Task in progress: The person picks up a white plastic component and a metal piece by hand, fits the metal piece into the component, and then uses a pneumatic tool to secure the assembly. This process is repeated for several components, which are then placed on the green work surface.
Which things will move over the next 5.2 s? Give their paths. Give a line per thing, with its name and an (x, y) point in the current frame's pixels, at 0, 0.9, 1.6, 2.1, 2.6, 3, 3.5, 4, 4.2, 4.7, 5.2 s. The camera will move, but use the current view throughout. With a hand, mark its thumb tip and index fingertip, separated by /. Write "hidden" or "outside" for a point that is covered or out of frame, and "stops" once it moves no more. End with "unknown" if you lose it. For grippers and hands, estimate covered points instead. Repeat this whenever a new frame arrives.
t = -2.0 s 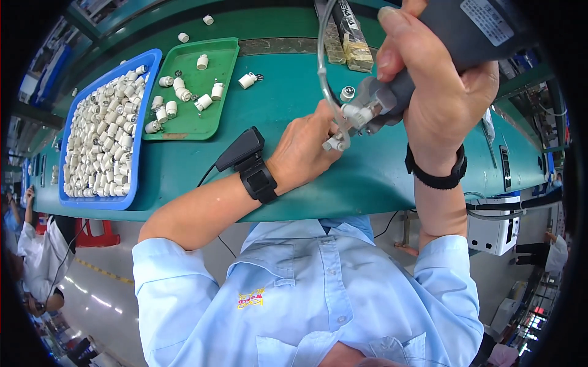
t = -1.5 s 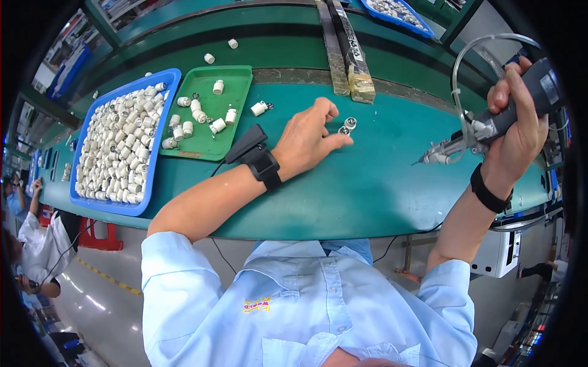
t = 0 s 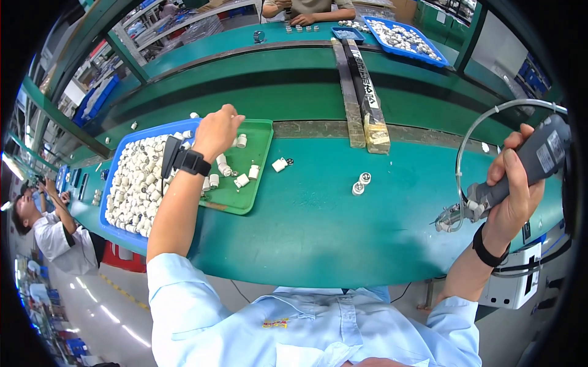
grey pneumatic screwdriver: (507, 179) (525, 175) (525, 175) (525, 175) (525, 175) (525, 175) (525, 175) (525, 175) (525, 175) (525, 175) (504, 192)
white lamp socket: hidden (373, 223) (382, 240) (379, 245) (377, 251) (374, 251) (371, 253) (367, 254) (369, 254) (365, 247) (364, 247)
left hand: (237, 117)/(230, 114) (361, 222)/(372, 204) (369, 238)/(379, 225) (370, 250)/(371, 234) (371, 255)/(371, 239) (371, 258)/(369, 242) (370, 259)/(370, 243) (366, 259)/(368, 245) (365, 256)/(366, 248) (359, 251)/(359, 248) (362, 248)/(352, 248)
right hand: (510, 154)/(518, 123) (393, 237)/(395, 223) (390, 238)/(392, 235) (388, 244)/(388, 242) (382, 250)/(383, 244) (384, 251)/(382, 244) (383, 255)/(379, 251) (377, 255)/(377, 248) (375, 251)/(379, 240) (552, 184)/(560, 171) unknown

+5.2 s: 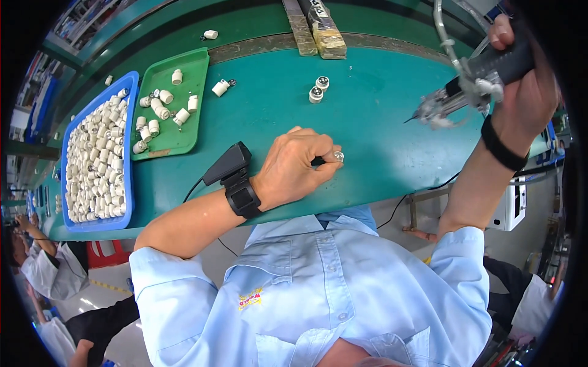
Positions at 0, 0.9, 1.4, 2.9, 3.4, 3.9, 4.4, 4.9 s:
grey pneumatic screwdriver: (492, 84) (449, 85) (456, 52) (494, 52) (488, 54) (481, 50) (475, 45) (477, 50)
white lamp socket: (337, 158) (339, 157) (333, 149) (307, 127) stops
white lamp socket: (108, 80) (108, 80) (108, 80) (108, 80) (108, 80) (143, 58) (165, 47) (188, 91)
left hand: (335, 163)/(322, 164) (336, 166)/(327, 163) (336, 161)/(327, 160) (256, 81)/(262, 70) (278, 30)/(278, 23) (171, 41)/(168, 38) (167, 53)/(161, 47) (126, 73)/(122, 68)

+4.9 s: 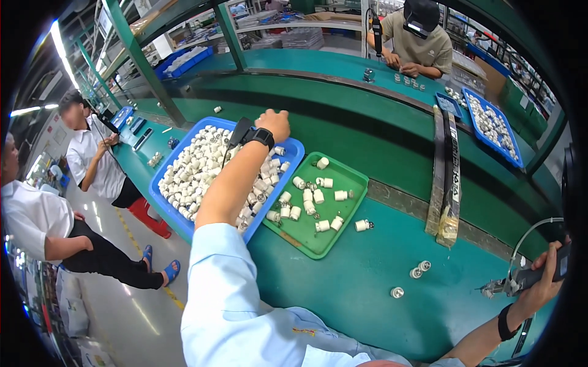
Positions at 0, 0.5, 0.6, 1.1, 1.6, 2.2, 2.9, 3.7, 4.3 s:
grey pneumatic screwdriver: (533, 275) (532, 274) (531, 276) (528, 283) (534, 299) (496, 318) (463, 301) (448, 304) (525, 301)
white lamp socket: (397, 293) (397, 293) (397, 293) (397, 293) (397, 293) (398, 293) (402, 294) (402, 293) (404, 271)
white lamp socket: (218, 109) (259, 123) (270, 126) (335, 153) hidden hidden hidden hidden hidden
left hand: (288, 126)/(286, 117) (272, 124)/(271, 120) (273, 123)/(271, 119) (324, 152)/(329, 139) (378, 303)/(401, 276) (394, 299)/(400, 290) (397, 300)/(401, 294) (397, 298)/(403, 294) (400, 279)/(409, 255)

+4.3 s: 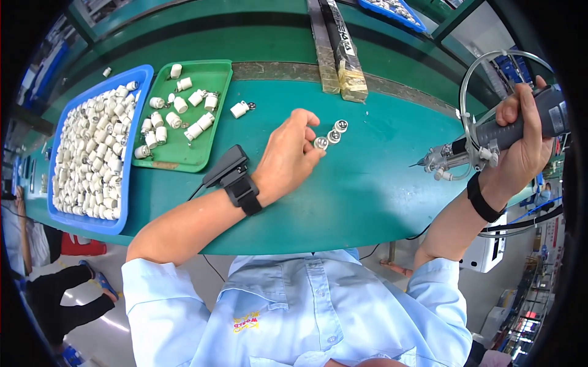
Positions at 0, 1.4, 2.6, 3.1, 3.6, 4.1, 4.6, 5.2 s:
grey pneumatic screwdriver: (503, 133) (506, 150) stops
white lamp socket: (321, 144) (327, 124) stops
white lamp socket: (240, 109) (324, 184) (327, 191) (327, 197) (330, 203) (334, 205) (331, 207) (329, 209)
left hand: (320, 156)/(318, 124) (335, 200)/(345, 173) (339, 202)/(339, 182) (342, 207)/(343, 188) (344, 210)/(342, 195) (344, 214)/(343, 197) (341, 217)/(342, 199) (341, 217)/(341, 200)
right hand: (527, 98)/(530, 76) (357, 203)/(363, 192) (357, 191)/(365, 190) (355, 205)/(361, 197) (356, 204)/(358, 197) (362, 206)/(359, 201) (358, 213)/(354, 206) (355, 213)/(353, 207)

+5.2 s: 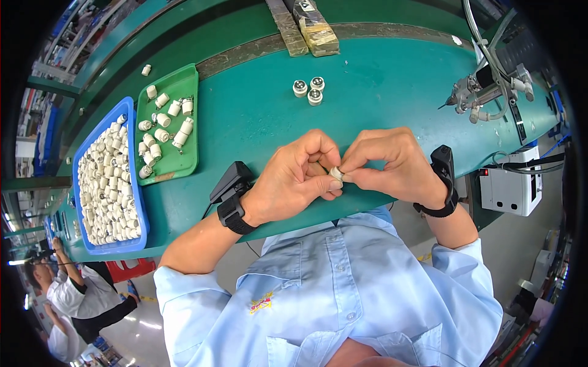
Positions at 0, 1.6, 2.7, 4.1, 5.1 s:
grey pneumatic screwdriver: (510, 64) (480, 51) (410, 71) (392, 69) (523, 42)
white lamp socket: (336, 174) (328, 154) (327, 153) (325, 157) (282, 93)
left hand: (339, 182)/(334, 164) (330, 158)/(320, 161) (329, 160)/(322, 156) (328, 160)/(323, 132) (256, 37)/(249, 30)

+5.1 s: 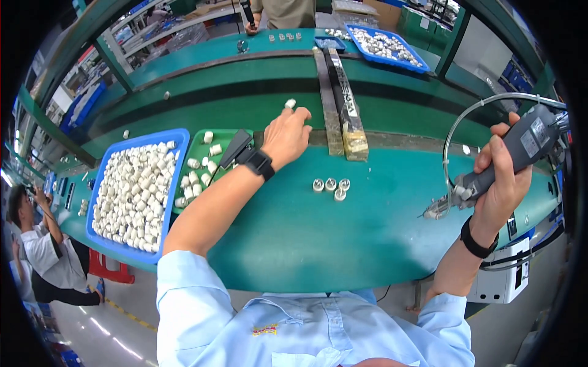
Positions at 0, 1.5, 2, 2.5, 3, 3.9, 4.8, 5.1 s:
white lamp socket: (290, 104) (330, 205) (328, 217) (329, 217) (331, 216) (333, 228) (336, 236) (336, 239)
left hand: (307, 129)/(303, 120) (333, 217)/(335, 193) (333, 226)/(335, 211) (332, 227)/(333, 211) (332, 226)/(335, 209) (338, 238)/(334, 224) (338, 248)/(338, 233) (339, 249)/(338, 234)
right hand: (498, 139)/(508, 114) (342, 212)/(342, 202) (341, 218)/(341, 211) (342, 218)/(344, 210) (344, 214)/(344, 203) (349, 225)/(347, 221) (347, 235)/(346, 229) (346, 234)/(343, 228)

